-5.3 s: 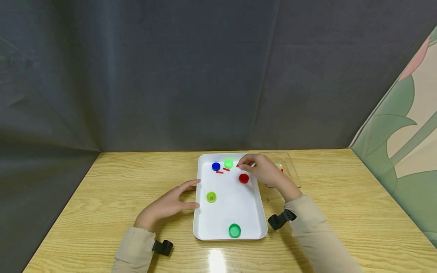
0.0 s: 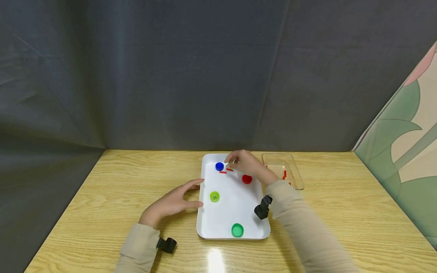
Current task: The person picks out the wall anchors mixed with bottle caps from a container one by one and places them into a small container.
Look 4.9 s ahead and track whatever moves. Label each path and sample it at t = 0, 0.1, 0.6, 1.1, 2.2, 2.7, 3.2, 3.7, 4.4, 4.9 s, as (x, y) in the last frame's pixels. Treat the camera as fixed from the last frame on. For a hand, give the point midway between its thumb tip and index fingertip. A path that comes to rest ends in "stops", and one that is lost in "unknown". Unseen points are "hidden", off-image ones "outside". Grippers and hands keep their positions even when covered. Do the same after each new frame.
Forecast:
right hand: (231, 166) (231, 167) (229, 171) (228, 174) (224, 176) (225, 176) (225, 177) (225, 179) (225, 177) (225, 175)

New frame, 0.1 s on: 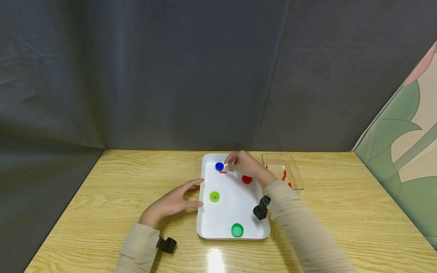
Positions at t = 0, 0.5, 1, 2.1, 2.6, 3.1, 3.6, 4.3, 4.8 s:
right hand: (231, 166) (229, 171) (227, 174) (224, 176) (225, 176) (225, 177) (225, 179) (225, 177) (225, 174)

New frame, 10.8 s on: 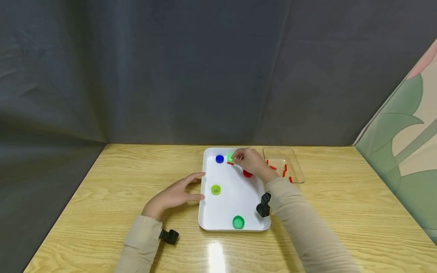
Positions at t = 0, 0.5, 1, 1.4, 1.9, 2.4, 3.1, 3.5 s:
right hand: (238, 161) (235, 164) (233, 166) (235, 168) (234, 170) (234, 168) (235, 168) (240, 166)

